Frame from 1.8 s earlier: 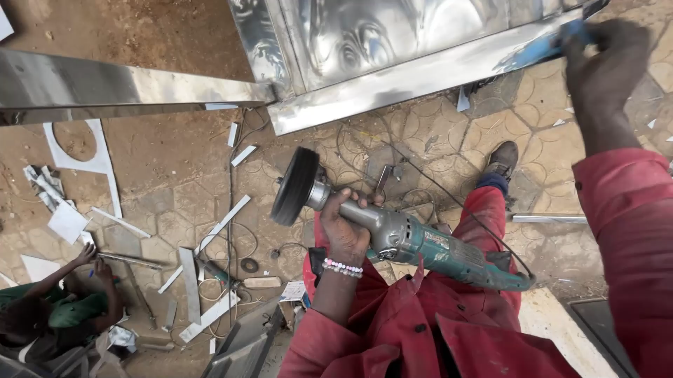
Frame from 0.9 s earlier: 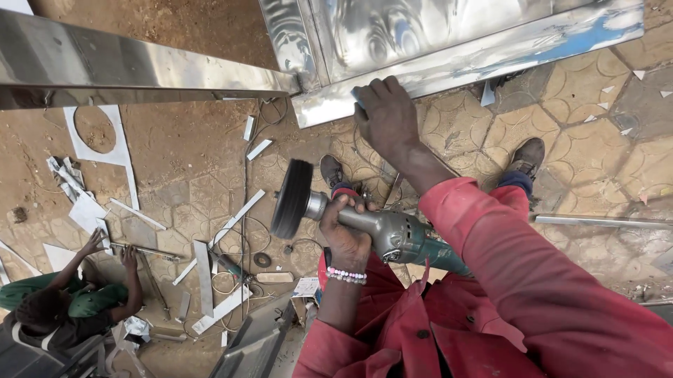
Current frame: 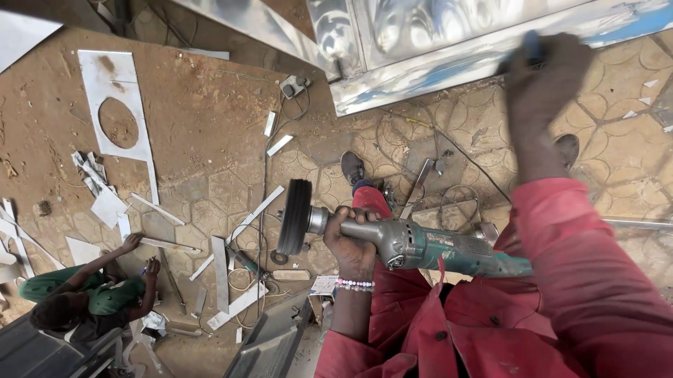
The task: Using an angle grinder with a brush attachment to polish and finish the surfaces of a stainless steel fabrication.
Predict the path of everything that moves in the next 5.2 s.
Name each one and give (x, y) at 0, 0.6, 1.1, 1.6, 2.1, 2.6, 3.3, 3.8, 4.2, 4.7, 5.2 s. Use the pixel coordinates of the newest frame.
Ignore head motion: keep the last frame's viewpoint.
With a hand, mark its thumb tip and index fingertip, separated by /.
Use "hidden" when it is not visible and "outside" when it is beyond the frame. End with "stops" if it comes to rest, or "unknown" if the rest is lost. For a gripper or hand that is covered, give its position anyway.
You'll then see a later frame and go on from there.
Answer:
teal straight grinder with black polishing wheel: (408, 245) (425, 247) (445, 239) (521, 185) (631, 160) (571, 170) (532, 175) (399, 176) (528, 172) (656, 159) (646, 150)
blue polishing compound bar: (532, 46) (600, 26) (553, 70) (502, 116) (542, 105) (578, 96) (521, 110) hidden hidden hidden hidden
left hand: (348, 211)/(350, 217) (363, 206)/(364, 214) (394, 171)/(388, 170) (505, 91)/(495, 97) outside/(643, 76) (606, 81)/(582, 80) (539, 98)/(517, 94) (374, 119)/(367, 123) (529, 98)/(511, 95) outside/(671, 75) outside
right hand: (525, 41)/(527, 53) (597, 27)/(603, 25) (404, 185)/(395, 175) (560, 290)/(576, 273) (595, 285)/(602, 290) (585, 291)/(584, 280) (564, 289)/(561, 280) (479, 270)/(493, 239) (572, 288)/(570, 278) (618, 292)/(625, 295) (596, 266)/(605, 271)

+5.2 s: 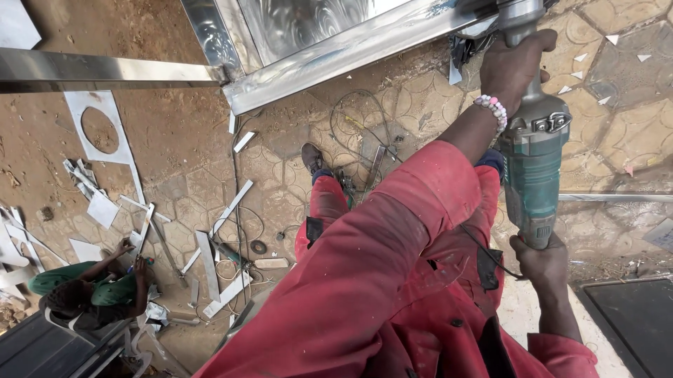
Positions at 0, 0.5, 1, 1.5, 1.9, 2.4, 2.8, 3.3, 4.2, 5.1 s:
teal straight grinder with black polishing wheel: (534, 128) (522, 129) (531, 130) (515, 129) (529, 137) (505, 148) (532, 121) (520, 125) (509, 122) (369, 149)
left hand: (553, 45)/(542, 50) (540, 45)/(518, 46) (549, 48)/(539, 53) (530, 47)/(517, 46) (543, 49)/(531, 49) (511, 69)/(497, 64) (532, 35)/(520, 35) (516, 41)/(503, 43) (507, 44)/(501, 45) (343, 87)/(334, 88)
right hand: (514, 239)/(521, 243) (505, 225)/(511, 227) (511, 231)/(518, 237) (509, 230)/(515, 236) (518, 238)/(524, 242) (514, 248)/(519, 251) (547, 243)/(549, 235) (527, 251)/(531, 247) (518, 263)/(521, 264) (433, 248)/(444, 225)

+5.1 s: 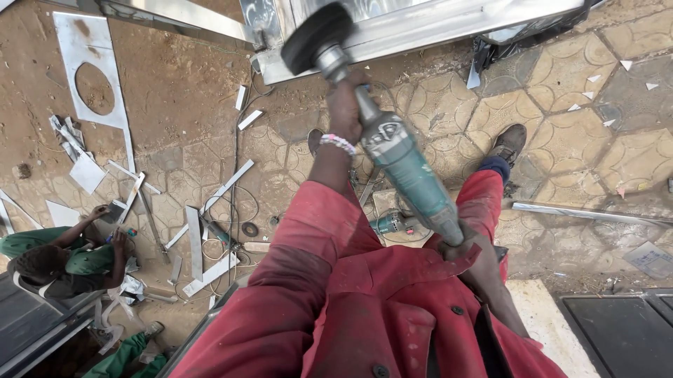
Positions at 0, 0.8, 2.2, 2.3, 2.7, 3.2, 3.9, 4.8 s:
teal straight grinder with black polishing wheel: (387, 142) (409, 144) (378, 134) (377, 133) (471, 134) (387, 135) (492, 126) (581, 143)
left hand: (372, 76)/(362, 77) (390, 82)/(381, 79) (353, 76)/(343, 76) (354, 77)/(344, 76) (465, 60)/(454, 58) (368, 71)/(361, 72) (489, 49)/(478, 53) (607, 53)/(589, 63)
right hand: (437, 246)/(448, 225) (467, 240)/(464, 236) (432, 227)/(434, 217) (433, 230)/(433, 222) (485, 255)/(489, 257) (442, 245)/(449, 241) (496, 250)/(503, 248) (542, 271)/(548, 272)

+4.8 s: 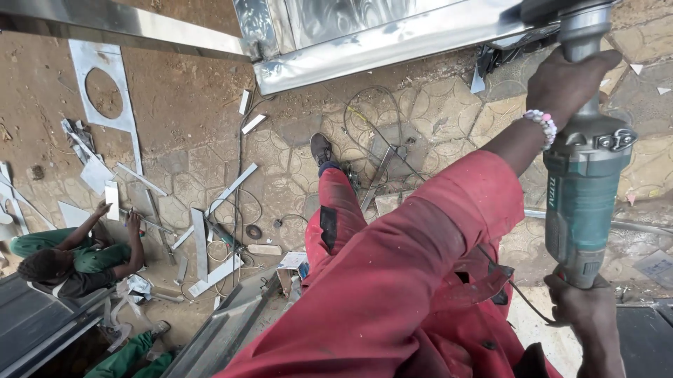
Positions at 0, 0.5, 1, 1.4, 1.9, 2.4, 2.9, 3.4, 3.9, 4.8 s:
teal straight grinder with black polishing wheel: (587, 149) (389, 154) (508, 151) (510, 157) (389, 163) (577, 169) (353, 161) (604, 176) (355, 166) (428, 173)
left hand: (613, 57)/(595, 66) (365, 93)/(358, 91) (502, 69)/(487, 72) (508, 73)/(493, 78) (362, 103)/(354, 102) (594, 76)/(579, 78) (322, 113)/(310, 106) (623, 82)/(606, 88) (328, 121)/(321, 113) (406, 104)/(403, 102)
right hand: (545, 280)/(552, 281) (450, 249)/(459, 242) (514, 274)/(527, 266) (512, 278)/(522, 275) (450, 255)/(465, 238) (544, 293)/(554, 293) (436, 245)/(431, 230) (562, 297)/(569, 298) (437, 253)/(432, 234) (473, 271)/(486, 259)

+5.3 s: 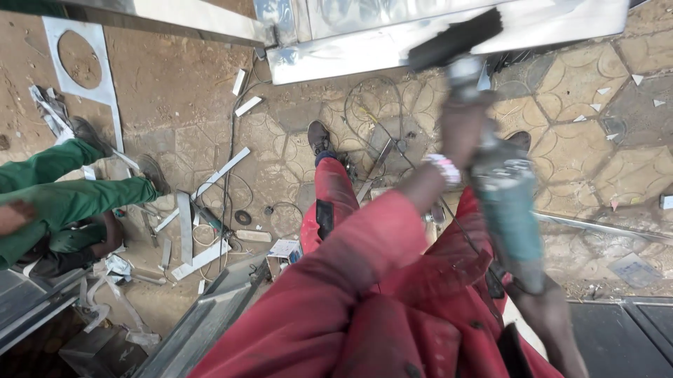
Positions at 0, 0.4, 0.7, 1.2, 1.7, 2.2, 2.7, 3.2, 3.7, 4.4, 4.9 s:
teal straight grinder with black polishing wheel: (501, 176) (535, 178) (354, 159) (604, 180) (370, 147) (512, 142) (596, 161) (610, 173) (578, 167) (567, 190) (508, 177)
left hand: (494, 102)/(486, 90) (548, 104)/(537, 86) (336, 109)/(320, 101) (639, 94)/(622, 94) (352, 95)/(342, 87) (524, 71)/(507, 65) (635, 75)/(615, 71) outside/(642, 87) (631, 87)/(609, 87) (613, 108)/(599, 108) (510, 104)/(501, 99)
right hand: (508, 283)/(511, 283) (517, 288)/(522, 291) (435, 249)/(440, 232) (540, 296)/(547, 296) (437, 247)/(441, 244) (498, 278)/(504, 282) (545, 288)/(551, 289) (532, 268)/(538, 278) (522, 250)/(528, 258) (524, 272)/(532, 281) (513, 263)/(514, 265)

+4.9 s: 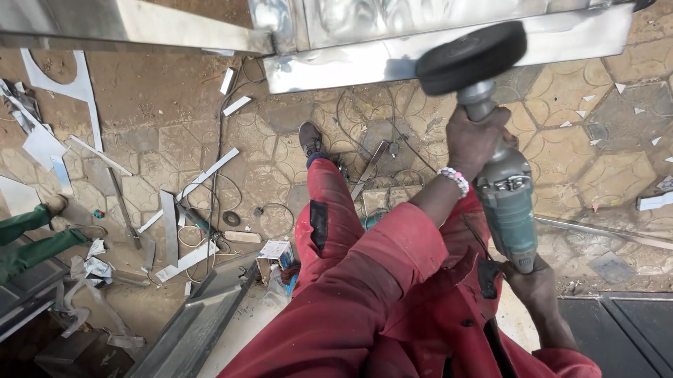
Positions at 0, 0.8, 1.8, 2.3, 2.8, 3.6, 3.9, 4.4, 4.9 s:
teal straight grinder with black polishing wheel: (503, 184) (406, 158) (388, 159) (538, 157) (424, 141) (572, 142) (557, 142) (418, 147) (546, 165)
left hand: (508, 115)/(498, 109) (381, 100)/(370, 97) (367, 99)/(352, 91) (556, 83)/(543, 82) (413, 73)/(410, 68) (593, 61)/(565, 63) (575, 65)/(550, 64) (407, 80)/(391, 77) (557, 92)/(536, 89)
right hand: (505, 266)/(506, 268) (451, 242)/(465, 227) (459, 254)/(470, 252) (510, 280)/(513, 281) (454, 271)/(462, 270) (539, 303)/(544, 307) (531, 297)/(538, 301) (459, 268)/(461, 262) (537, 281)/(541, 282)

